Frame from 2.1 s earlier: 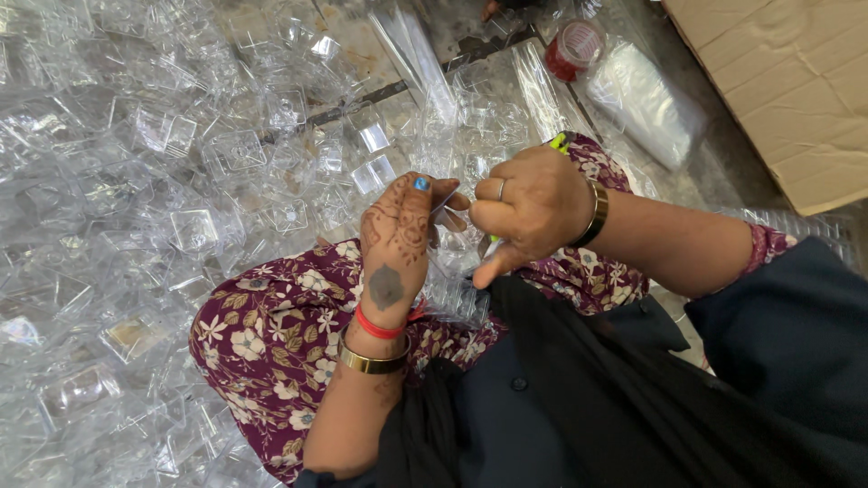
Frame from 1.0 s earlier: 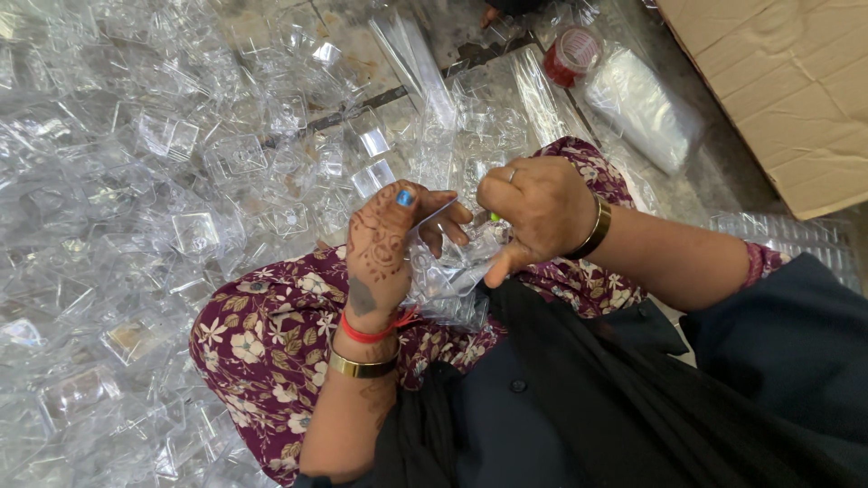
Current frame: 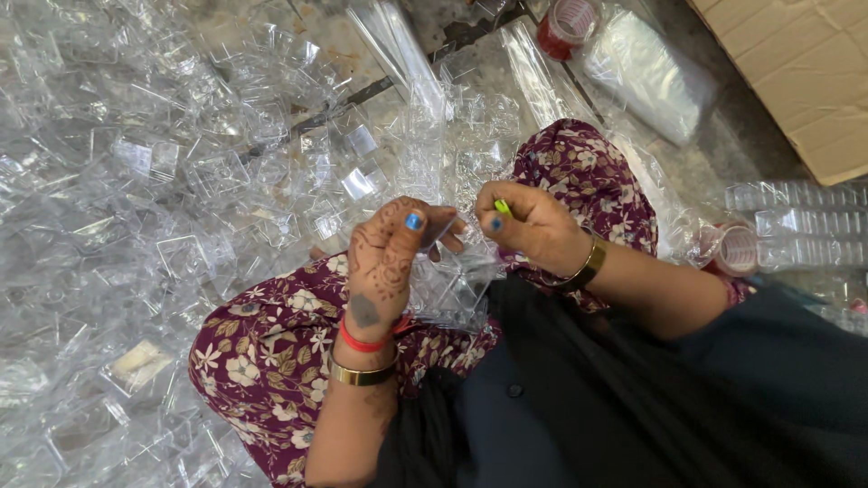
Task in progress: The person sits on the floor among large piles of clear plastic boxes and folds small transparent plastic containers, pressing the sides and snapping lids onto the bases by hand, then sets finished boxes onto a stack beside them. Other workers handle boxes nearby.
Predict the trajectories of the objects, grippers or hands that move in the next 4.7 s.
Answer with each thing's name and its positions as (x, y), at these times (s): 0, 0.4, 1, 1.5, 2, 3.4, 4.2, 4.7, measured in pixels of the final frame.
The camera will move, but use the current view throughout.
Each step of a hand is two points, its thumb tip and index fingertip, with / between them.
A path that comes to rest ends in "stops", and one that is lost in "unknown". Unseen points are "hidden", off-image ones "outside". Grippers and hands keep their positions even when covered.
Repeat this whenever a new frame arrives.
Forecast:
neon green utility knife: (503, 207) (495, 226) (534, 202) (494, 192) (471, 203) (456, 223) (450, 249) (472, 206)
small clear plastic box: (454, 248) (431, 242) (466, 224) (402, 215) (433, 223) (377, 221) (402, 232) (411, 223)
left hand: (416, 213)/(447, 216) (372, 206)/(414, 198) (471, 234)/(479, 200) (349, 194)/(382, 171) (399, 228)/(426, 195) (315, 194)/(366, 163) (341, 197)/(386, 168) (344, 189)/(391, 172)
right hand: (488, 222)/(487, 230) (481, 238)/(478, 245) (495, 203)/(491, 197) (490, 198)/(468, 188) (459, 277)/(461, 201) (465, 225)/(457, 213) (478, 241)/(446, 231) (473, 214)/(460, 199)

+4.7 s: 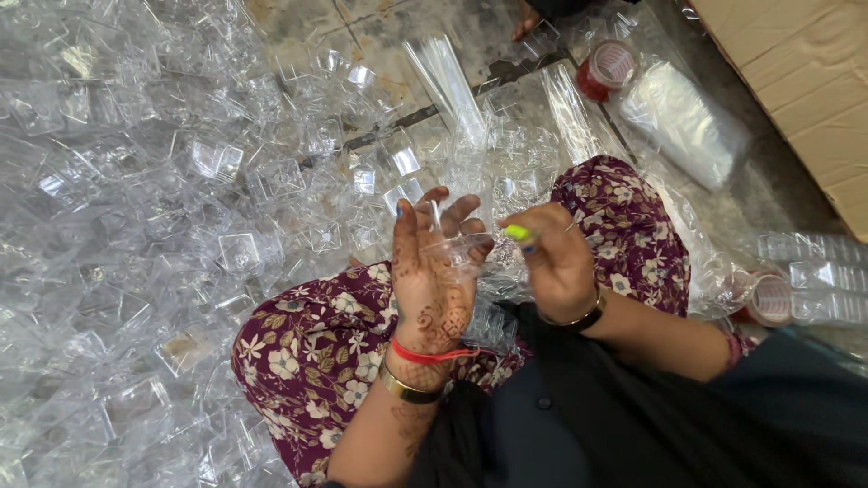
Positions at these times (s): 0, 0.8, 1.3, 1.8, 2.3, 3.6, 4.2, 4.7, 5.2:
neon green utility knife: (517, 233) (519, 249) (514, 233) (517, 257) (499, 256) (511, 231) (560, 270) (551, 303) (486, 164)
small clear plastic box: (457, 244) (470, 234) (456, 236) (461, 226) (444, 226) (424, 209) (514, 276) hidden hidden
small clear plastic box: hidden hidden hidden hidden hidden hidden hidden (207, 233) (422, 147)
left hand: (400, 207)/(442, 195) (457, 214)/(440, 187) (429, 201)/(430, 184) (422, 197)/(452, 179) (398, 201)/(432, 176) (375, 193)/(408, 176) (514, 292)/(495, 288) (228, 220)/(178, 219) (405, 159)/(399, 120)
right hand: (517, 241)/(506, 225) (508, 255)/(503, 230) (502, 258)/(495, 227) (502, 267)/(493, 250) (504, 262)/(490, 244) (514, 240)/(510, 225) (532, 297)/(505, 248) (557, 322)/(506, 309) (464, 184)/(454, 138)

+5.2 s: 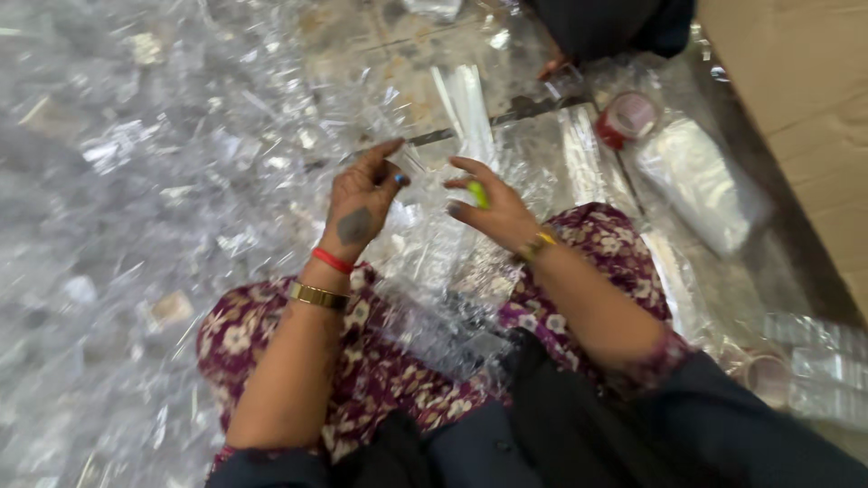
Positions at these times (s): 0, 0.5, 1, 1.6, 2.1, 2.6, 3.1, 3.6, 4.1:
neon green utility knife: (479, 195) (470, 208) (498, 194) (490, 207) (487, 206) (466, 196) (467, 201) (466, 215) (467, 232)
small clear plastic box: (418, 169) (419, 186) (419, 188) (430, 198) (423, 192) (405, 192) (430, 210) (435, 218) (420, 202)
left hand: (400, 178)/(400, 142) (434, 190)/(392, 162) (405, 192)/(398, 173) (438, 212)/(389, 158) (410, 204)/(401, 155) (411, 202)/(395, 168) (417, 218)/(413, 177) (431, 222)/(420, 184) (429, 216)/(403, 180)
right hand: (454, 211)/(453, 166) (444, 213)/(439, 210) (474, 193)/(460, 198) (459, 223)/(460, 182) (468, 208)/(448, 188) (471, 200)/(467, 202) (463, 243)/(460, 204) (457, 255)/(470, 225) (446, 240)/(473, 240)

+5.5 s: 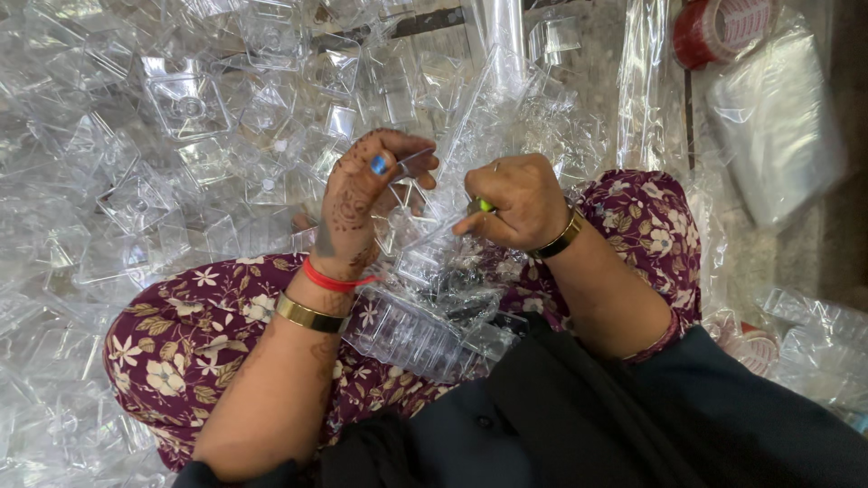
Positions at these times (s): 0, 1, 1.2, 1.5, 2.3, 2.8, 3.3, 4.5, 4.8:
neon green utility knife: (484, 206) (488, 209) (484, 162) (472, 172) (468, 196) (483, 178) (465, 187) (602, 302) (520, 342)
small clear plastic box: (418, 187) (399, 175) (414, 169) (427, 186) (416, 185) (425, 184) (422, 177) (258, 214) (424, 359)
left hand: (383, 158)/(423, 147) (379, 154)/(389, 125) (412, 175)/(391, 120) (442, 203)/(401, 129) (444, 228)/(394, 143) (419, 218)/(409, 121) (441, 217)/(402, 128) (222, 242)/(184, 168) (434, 401)/(389, 325)
right hand: (458, 230)/(490, 207) (447, 219)/(438, 171) (464, 207)/(457, 140) (464, 231)/(462, 174) (449, 232)/(465, 197) (472, 230)/(478, 185) (446, 233)/(463, 185) (543, 304)/(549, 277) (499, 368)/(487, 304)

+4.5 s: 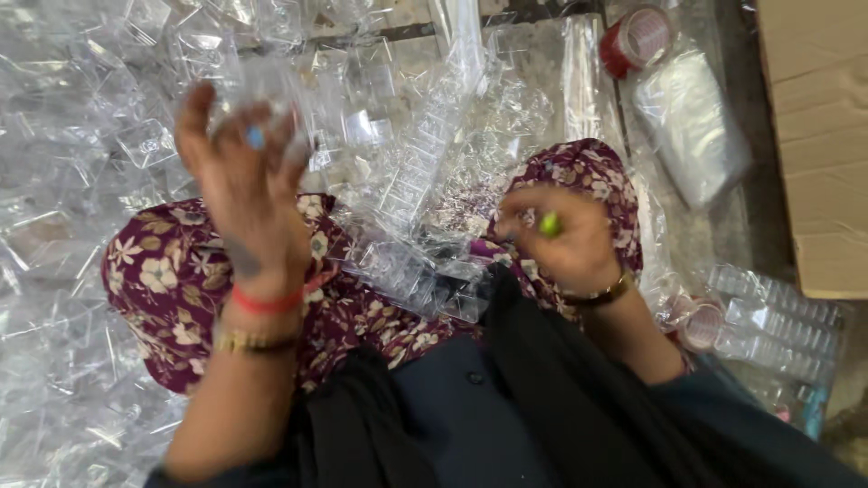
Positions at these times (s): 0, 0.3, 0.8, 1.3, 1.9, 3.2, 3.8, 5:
neon green utility knife: (549, 224) (488, 291) (506, 289) (510, 304) (498, 308) (522, 213) (515, 73) (432, 77)
small clear plastic box: (264, 125) (399, 293) (419, 281) (442, 326) (430, 313) hidden hidden hidden
left hand: (236, 129)/(207, 86) (409, 333)/(369, 261) (417, 318)/(370, 261) (424, 378)/(424, 300) (441, 345)/(409, 284) (201, 97)/(190, 74) (279, 71)/(269, 40) (392, 103)/(375, 31)
right hand: (501, 229)/(506, 208) (470, 319)/(457, 257) (467, 320)/(472, 249) (474, 330)/(463, 296) (465, 327)/(465, 291) (487, 220)/(469, 205) (464, 8)/(455, 13) (415, 133)/(421, 72)

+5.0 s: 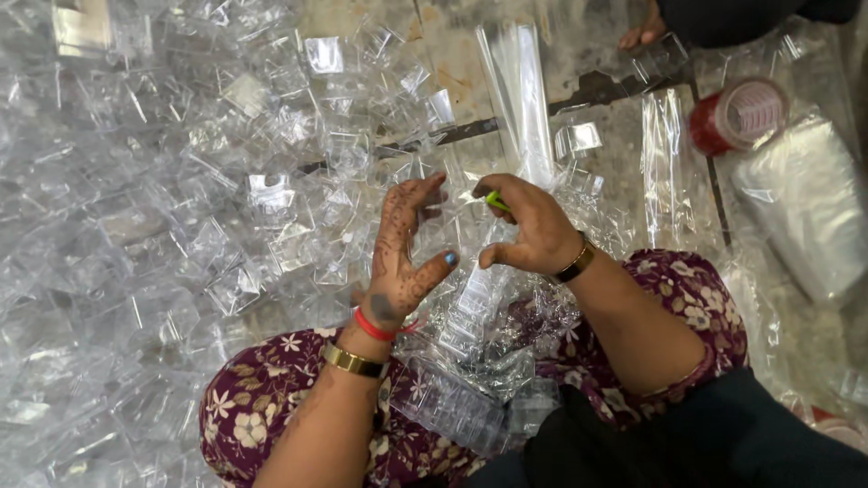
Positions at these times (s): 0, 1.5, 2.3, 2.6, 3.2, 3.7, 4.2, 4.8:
neon green utility knife: (496, 201) (487, 237) (510, 242) (513, 259) (499, 223) (482, 247) (489, 242) (502, 235)
small clear plastic box: (454, 224) (450, 254) (453, 231) (443, 241) (444, 239) (446, 251) (445, 245) (434, 232)
left hand: (456, 257)/(438, 177) (422, 254)/(451, 224) (454, 246)/(429, 185) (391, 227)/(442, 206) (444, 280)/(413, 198) (473, 292)/(416, 214) (471, 287)/(415, 211) (448, 232)/(416, 181)
right hand: (479, 265)/(484, 189) (481, 304)/(481, 237) (475, 265)/(486, 225) (482, 258)/(473, 255) (489, 272)/(478, 208) (470, 284)/(487, 247) (469, 279)/(487, 240) (471, 264)/(481, 213)

